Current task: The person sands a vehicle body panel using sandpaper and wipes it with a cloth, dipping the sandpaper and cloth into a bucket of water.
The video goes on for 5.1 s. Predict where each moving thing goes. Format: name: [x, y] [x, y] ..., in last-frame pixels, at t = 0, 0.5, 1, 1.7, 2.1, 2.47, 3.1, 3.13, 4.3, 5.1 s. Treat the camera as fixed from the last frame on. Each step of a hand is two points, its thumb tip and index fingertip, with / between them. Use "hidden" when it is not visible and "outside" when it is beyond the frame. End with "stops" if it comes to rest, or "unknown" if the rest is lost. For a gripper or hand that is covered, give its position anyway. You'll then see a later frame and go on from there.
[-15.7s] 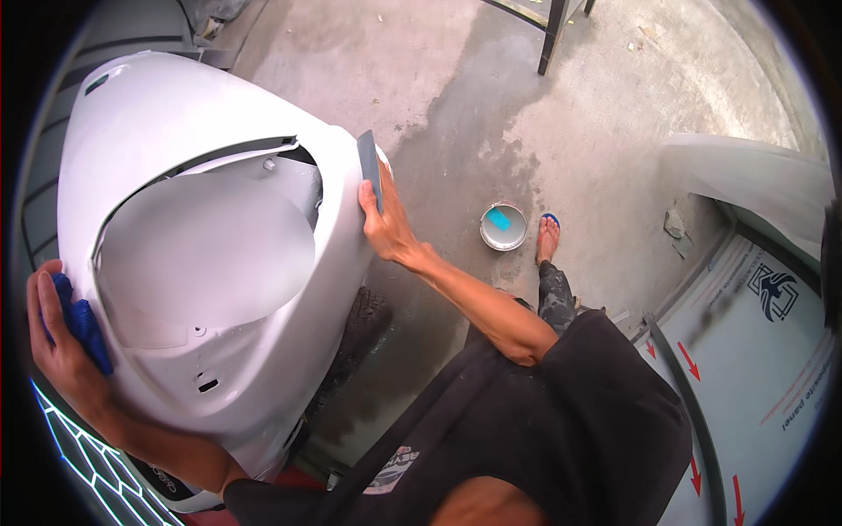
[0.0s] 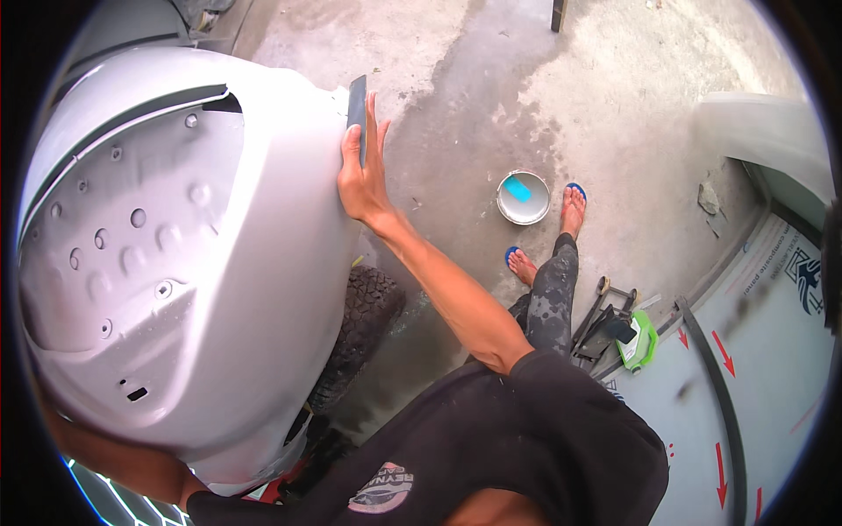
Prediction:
gray sandpaper sheet: [357, 112] [351, 206] [400, 229] [502, 265] [515, 202] hidden hidden hidden hidden [399, 128]
blue cloth: hidden hidden hidden [525, 275] [527, 202] [529, 213] [482, 212] [483, 207] hidden [404, 173]
right hand: [336, 158]/[369, 111] [344, 209]/[365, 162] [406, 230]/[387, 227] [512, 253]/[506, 267] [517, 197]/[527, 195] [527, 203]/[535, 196] [474, 228]/[483, 202] [476, 223]/[483, 195] [339, 318]/[339, 339] [375, 158]/[394, 184]

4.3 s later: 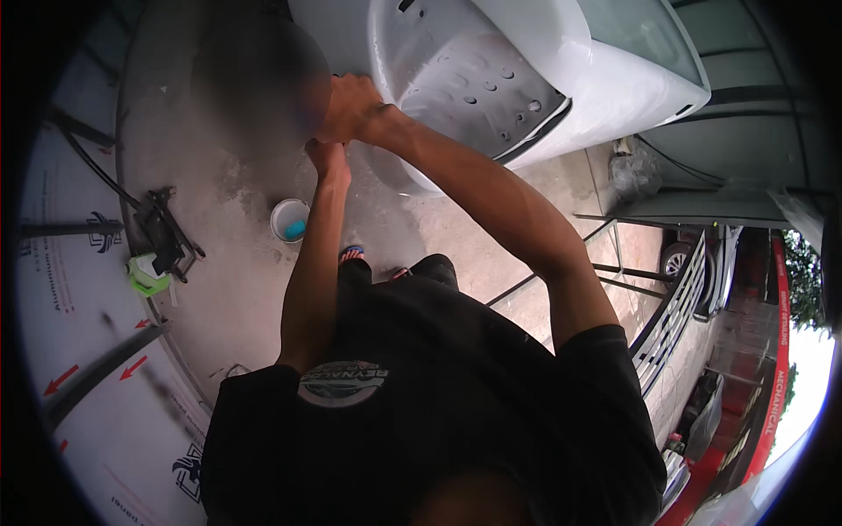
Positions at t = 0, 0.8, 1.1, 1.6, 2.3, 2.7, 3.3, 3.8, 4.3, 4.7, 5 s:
gray sandpaper sheet: hidden [381, 214] [434, 192] [439, 190] [430, 196] [422, 208] [432, 205] [401, 210] [423, 198] [444, 199] [457, 199]
blue cloth: hidden [355, 230] [435, 195] [559, 85] hidden hidden hidden [403, 22] hidden hidden hidden
left hand: [331, 116]/[328, 114] [377, 219]/[375, 212] [437, 192]/[420, 194] [441, 197]/[423, 198] [441, 196]/[423, 199] [436, 197]/[430, 195] [440, 199]/[423, 204] [418, 202]/[405, 208] [427, 200]/[410, 205] [450, 199]/[430, 202] [455, 202]/[436, 203]
right hand: [318, 130]/[305, 111] [368, 222]/[354, 222] [440, 178]/[432, 177] [545, 110]/[548, 83] [517, 75]/[500, 32] unknown

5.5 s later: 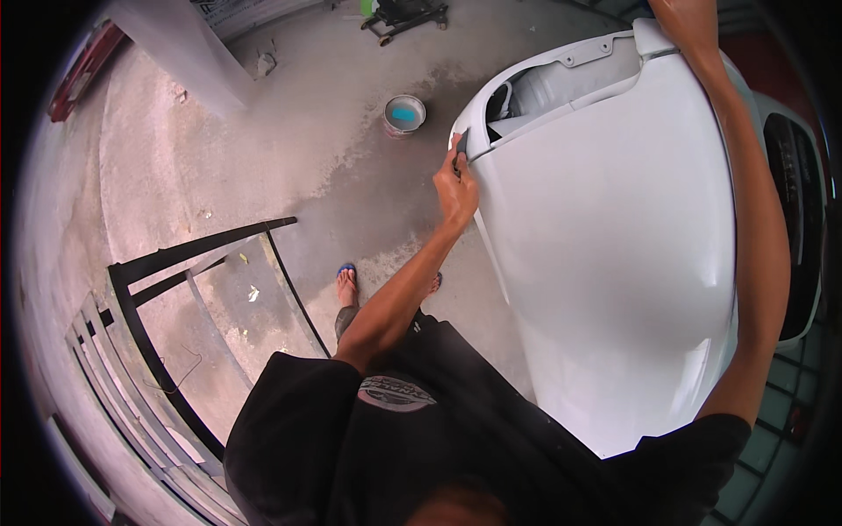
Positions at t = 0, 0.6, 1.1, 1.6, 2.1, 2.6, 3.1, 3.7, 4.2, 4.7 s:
gray sandpaper sheet: [462, 147] [442, 132] [442, 134] [437, 144] [452, 138] [454, 146] [444, 142] [451, 144] [456, 159] [451, 140]
left hand: [459, 156]/[456, 135] [448, 135]/[450, 136] [445, 139]/[441, 139] [439, 137]/[443, 138] [457, 151]/[453, 148] [454, 156]/[449, 152] [446, 152]/[444, 146] [457, 157]/[453, 147] stops

